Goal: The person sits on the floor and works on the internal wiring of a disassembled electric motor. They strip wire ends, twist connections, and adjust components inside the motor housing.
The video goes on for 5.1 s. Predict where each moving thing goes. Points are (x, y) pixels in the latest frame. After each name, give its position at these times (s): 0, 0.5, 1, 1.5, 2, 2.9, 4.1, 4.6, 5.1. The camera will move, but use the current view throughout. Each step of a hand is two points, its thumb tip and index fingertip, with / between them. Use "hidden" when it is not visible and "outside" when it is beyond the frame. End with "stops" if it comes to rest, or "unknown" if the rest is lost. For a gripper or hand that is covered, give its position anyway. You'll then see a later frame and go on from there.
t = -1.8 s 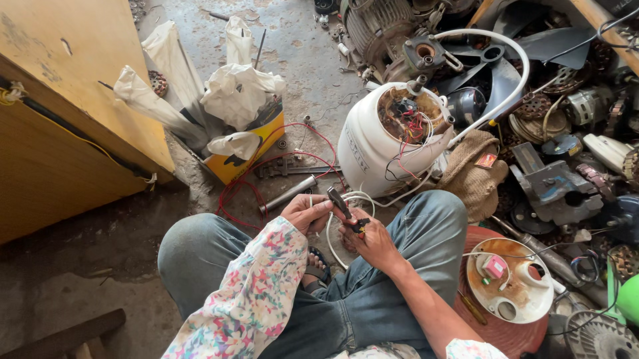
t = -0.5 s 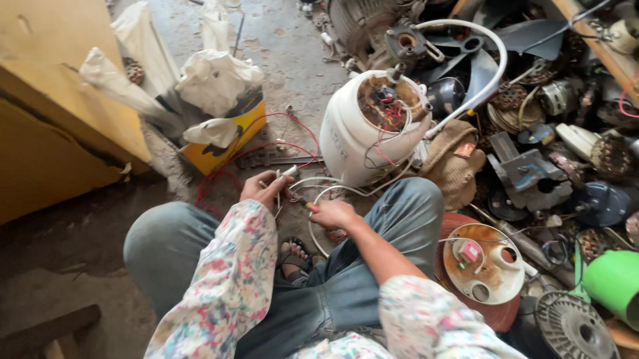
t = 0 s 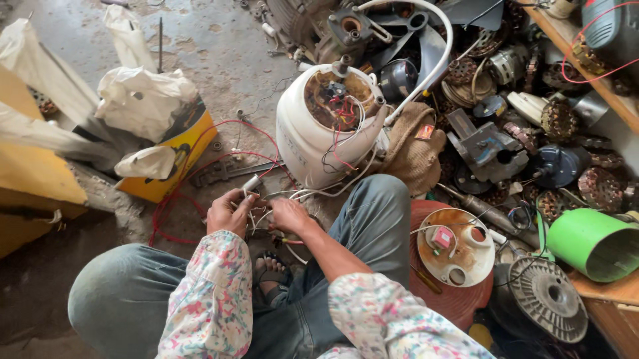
long thin white sleeving: (250, 212) (293, 192) (300, 197) (315, 219) (329, 215) hidden (340, 203) stops
short white insulation sleeve: hidden hidden hidden hidden (376, 227) (471, 249) (385, 162) (391, 164) (403, 165)
thin red lead wire: (340, 158) (340, 158) (340, 158) (340, 158) (340, 158) (345, 147) (361, 152) (369, 158) (378, 155)
left hand: (253, 196)/(257, 196) (300, 195)/(295, 186) (321, 214)/(314, 195) (308, 238)/(311, 218) (352, 228)/(351, 201) (345, 174)/(363, 152) (356, 158)/(365, 128) (361, 165)/(361, 163) (363, 164)/(364, 159)
right hand: (258, 213)/(264, 204) (301, 207)/(304, 182) (326, 226)/(333, 198) (320, 253)/(324, 222) (371, 240)/(381, 217) (467, 252)/(473, 242) (368, 158)/(369, 155) (376, 161)/(378, 159) (393, 161)/(392, 156)

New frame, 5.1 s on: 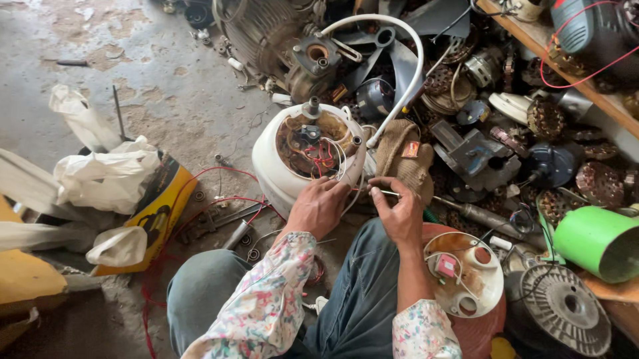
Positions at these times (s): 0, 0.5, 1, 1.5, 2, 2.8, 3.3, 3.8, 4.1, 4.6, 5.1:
short white insulation sleeve: (387, 192) (382, 202) (383, 203) (397, 196) (391, 183) (385, 181) (383, 183) (385, 177) (385, 179) (385, 183) (381, 183)
right hand: (376, 190)/(374, 184) (363, 196)/(366, 195) (363, 195)/(368, 188) (379, 185)/(375, 185) (381, 188)/(390, 174) (373, 184)/(384, 173) (368, 185)/(379, 179) (368, 183)/(379, 174) (368, 184)/(379, 173) (367, 188)/(378, 177) (363, 190)/(374, 178)

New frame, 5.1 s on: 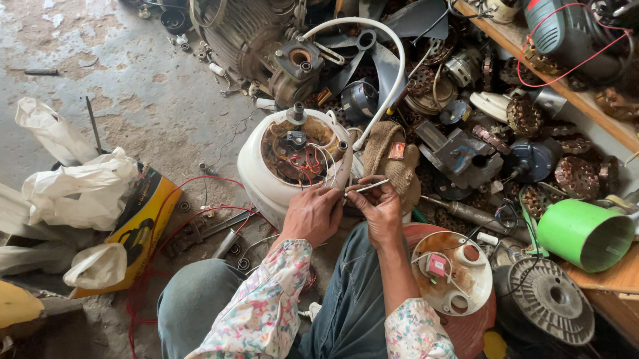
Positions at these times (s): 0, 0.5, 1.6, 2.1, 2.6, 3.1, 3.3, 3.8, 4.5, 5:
short white insulation sleeve: (369, 186) (368, 190) (367, 192) (367, 194) (358, 186) (346, 186) (345, 183) (342, 181) stops
left hand: (342, 204)/(338, 202) (335, 205)/(334, 201) (327, 202)/(329, 196) (329, 203)/(329, 199) (326, 200)/(331, 191) (333, 195)/(335, 190) (335, 191)/(337, 184) (333, 188)/(333, 186) (330, 187)/(330, 183) (323, 187)/(329, 159)
right hand: (352, 194)/(362, 182) (347, 196)/(351, 191) (345, 196)/(346, 190) (344, 193)/(344, 201) (356, 193)/(369, 176) (348, 188)/(349, 182) (346, 187)/(348, 178) (343, 182)/(347, 176) stops

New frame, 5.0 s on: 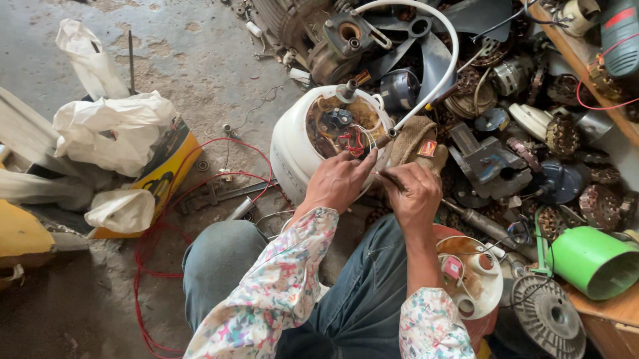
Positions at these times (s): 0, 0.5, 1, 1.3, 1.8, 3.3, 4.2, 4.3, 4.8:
short white insulation sleeve: (379, 174) (377, 175) (375, 175) (375, 173) (373, 175) (354, 178) (331, 173) (322, 176) (331, 190)
thin red lead wire: hidden hidden hidden hidden hidden (368, 183) (343, 181) (331, 187) (339, 205)
left hand: (359, 174)/(371, 148) (355, 175)/(379, 141) (354, 176)/(379, 141) (355, 175)/(380, 139) (356, 173)/(380, 139) (335, 174)/(347, 167) (331, 175)/(336, 165) (326, 181)/(334, 167) (329, 193)/(340, 172)
right hand: (380, 176)/(386, 170) (376, 177)/(384, 169) (371, 177)/(380, 169) (373, 175)/(381, 171) (376, 176)/(380, 168) (375, 187)/(377, 183) (361, 199)/(357, 207) (325, 234)/(331, 231) (253, 280)/(255, 269)

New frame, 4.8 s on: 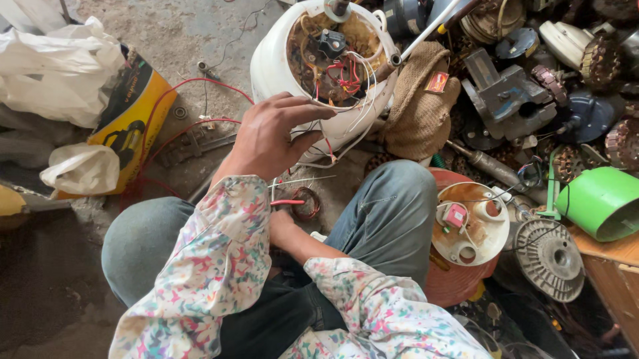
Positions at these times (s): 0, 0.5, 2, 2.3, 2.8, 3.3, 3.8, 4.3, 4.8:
short white insulation sleeve: (323, 135) (356, 139) stops
short white insulation sleeve: hidden hidden (396, 140) (367, 87) (402, 89) (418, 105) (447, 92) (439, 84) (440, 83)
thin red lead wire: (330, 153) (364, 162) stops
left hand: (317, 138)/(330, 112) (314, 117)/(318, 96) (312, 73)/(315, 51) (317, 67)/(318, 37) (369, 84)/(374, 12) (371, 81)/(391, 20) (368, 81)/(382, 22) stops
right hand: (247, 233)/(249, 221) (265, 244)/(257, 228) (395, 134)/(400, 117) (349, 73)/(354, 57) (380, 69)/(385, 62) (392, 80)/(400, 76) (435, 78)/(441, 67) (416, 80)/(438, 62) (414, 79)/(439, 58)

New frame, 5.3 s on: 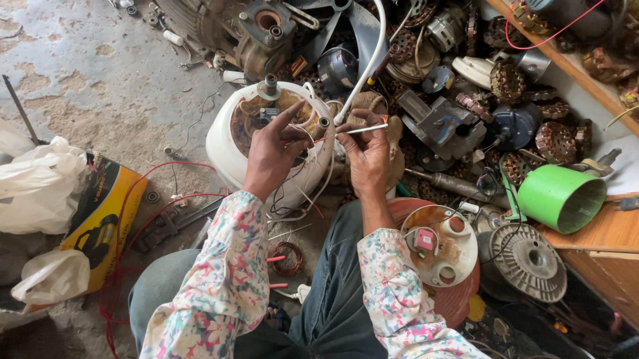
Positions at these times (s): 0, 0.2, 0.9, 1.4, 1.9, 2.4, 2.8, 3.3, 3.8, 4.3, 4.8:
short white insulation sleeve: (363, 130) (362, 130) (358, 119) (359, 121) (361, 128) (361, 128) (361, 134) (358, 129) (356, 158) (356, 156) (346, 166)
right hand: (337, 135)/(353, 114) (336, 135)/(352, 111) (336, 134)/(354, 108) (340, 134)/(349, 117) (339, 135)/(348, 127) (338, 136)/(346, 127) (336, 140)/(337, 136) (334, 138)/(336, 140) (330, 151)/(336, 136) (330, 143)/(321, 153) (324, 148)/(326, 138)

